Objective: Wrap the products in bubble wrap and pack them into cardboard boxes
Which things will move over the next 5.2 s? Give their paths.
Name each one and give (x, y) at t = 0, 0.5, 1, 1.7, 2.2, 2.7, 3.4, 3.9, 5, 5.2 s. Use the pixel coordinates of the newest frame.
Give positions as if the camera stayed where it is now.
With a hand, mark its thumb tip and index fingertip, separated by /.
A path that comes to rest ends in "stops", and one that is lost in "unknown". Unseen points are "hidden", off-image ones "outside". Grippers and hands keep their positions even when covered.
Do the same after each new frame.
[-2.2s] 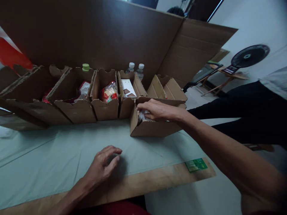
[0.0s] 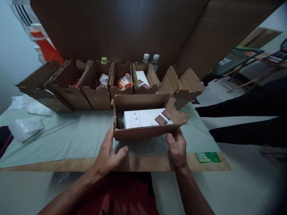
cardboard box with white carton: (147, 119) (163, 120) (165, 114) (168, 112) (168, 111) (170, 113) (170, 98) (166, 89) (165, 82) (165, 82)
cardboard box with white carton: (145, 79) (145, 79) (145, 79) (145, 79) (145, 79) (145, 79) (145, 79) (145, 79) (143, 92) (156, 118)
open cardboard box with red packet: (184, 85) (184, 85) (184, 85) (184, 85) (184, 85) (190, 89) (194, 91) (188, 90) (190, 85) (190, 85)
left hand: (125, 145)/(119, 125) (155, 175)/(151, 143) (169, 176)/(167, 145) (178, 176)/(174, 149) (171, 172)/(173, 147) (168, 167)/(169, 145) (174, 144)/(174, 126) (168, 126)/(168, 113) (128, 145)/(131, 137) (123, 143)/(123, 131)

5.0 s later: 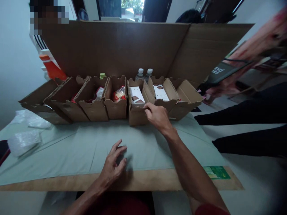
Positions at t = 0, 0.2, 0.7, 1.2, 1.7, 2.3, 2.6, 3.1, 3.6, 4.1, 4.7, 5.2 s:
cardboard box with white carton: (138, 103) (151, 129) (158, 128) (147, 119) (149, 116) stops
long bubble wrap strip: (23, 143) (23, 143) (23, 143) (23, 143) (23, 143) (37, 138) (69, 161) (107, 161) (127, 156) (122, 154) (129, 155) (125, 154)
left hand: (124, 159)/(127, 149) (117, 157)/(118, 144) (132, 141)/(131, 129) (125, 132)/(124, 121) (97, 176)/(103, 169) (61, 170)/(53, 158) (63, 168)/(66, 152) (85, 156)/(89, 138) (89, 159)/(92, 159) (84, 149)/(86, 139) (105, 166)/(107, 150) (92, 147)/(95, 147)
right hand: (147, 110)/(143, 109) (174, 147)/(169, 145) (173, 144)/(177, 138) (163, 138)/(165, 129) (92, 154)/(88, 155) (30, 137)/(30, 134) (62, 171)/(56, 170) (113, 147)/(110, 141) (150, 143)/(150, 139) (152, 145)/(153, 137) (156, 157)/(155, 147) (154, 145)/(152, 144)

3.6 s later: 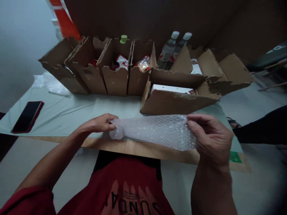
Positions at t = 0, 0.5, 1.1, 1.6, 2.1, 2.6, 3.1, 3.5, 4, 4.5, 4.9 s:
long bubble wrap strip: (152, 130) (142, 129) (146, 131) (143, 130) (140, 128) (136, 129) (138, 128) (132, 138) (128, 129) (129, 120) (126, 121)
left hand: (115, 128)/(117, 128) (108, 120)/(108, 111) (126, 137)/(127, 123) (114, 119)/(116, 119) (103, 135)/(110, 133) (127, 136)/(129, 123) (111, 124)/(108, 118) (113, 104)/(117, 103) (111, 161)/(122, 138) (118, 130)/(119, 117) (118, 135)/(120, 127)
right hand: (187, 120)/(188, 116) (176, 124)/(176, 118) (174, 137)/(174, 128) (175, 125)/(172, 125) (182, 144)/(172, 141) (143, 136)/(138, 128) (167, 127)/(167, 127) (146, 165)/(146, 146) (139, 144)/(131, 147) (135, 141)/(130, 136) (134, 132)/(131, 127)

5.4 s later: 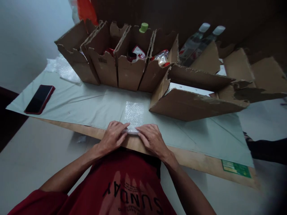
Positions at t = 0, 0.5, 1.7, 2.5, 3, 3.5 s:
cardboard box with white carton: (193, 97) (193, 97) (193, 97) (197, 100) (210, 97) (201, 97)
long bubble wrap strip: (133, 118) (134, 113) (148, 137) (285, 93) outside (183, 83)
left hand: (125, 132)/(131, 124) (122, 120)/(120, 113) (145, 141)/(146, 134) (179, 86)/(181, 84) (186, 95)/(181, 93) (176, 94)/(172, 99)
right hand: (138, 131)/(134, 128) (138, 122)/(135, 117) (151, 145)/(148, 129) (273, 98)/(276, 89) (286, 74)/outside (185, 80)/(184, 81)

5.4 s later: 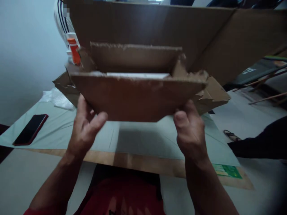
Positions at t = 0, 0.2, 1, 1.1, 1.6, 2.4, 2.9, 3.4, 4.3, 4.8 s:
cardboard box with white carton: (137, 87) (167, 88) (150, 117) (152, 117) (164, 83) stops
cardboard box with snack bag: (139, 86) (139, 86) (139, 86) (139, 86) (139, 86) (140, 96) (158, 133) (142, 110) (145, 107) (145, 107)
wide bubble wrap sheet: (64, 102) (64, 102) (64, 102) (64, 102) (64, 102) (64, 102) (64, 102) (64, 102) (64, 102) (81, 120)
left hand: (111, 111)/(103, 89) (130, 115)/(116, 86) (156, 170)/(151, 140) (159, 171)/(156, 140) (173, 133)/(167, 115) (128, 149)/(132, 146) (130, 145)/(122, 129) (124, 121)/(121, 113) (84, 123)/(87, 117) unknown

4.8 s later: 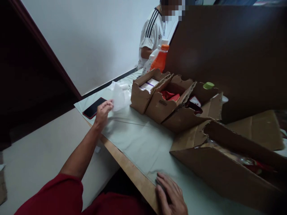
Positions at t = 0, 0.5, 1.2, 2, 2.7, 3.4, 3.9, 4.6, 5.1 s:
wide bubble wrap sheet: (132, 126) (151, 181) (170, 197) (172, 195) (174, 198) (175, 202) (173, 192) (156, 170) (156, 168)
right hand: (159, 186)/(155, 177) (181, 180)/(173, 168) outside outside outside outside (195, 204)/(200, 198) (158, 191)/(153, 175) (167, 196)/(159, 184)

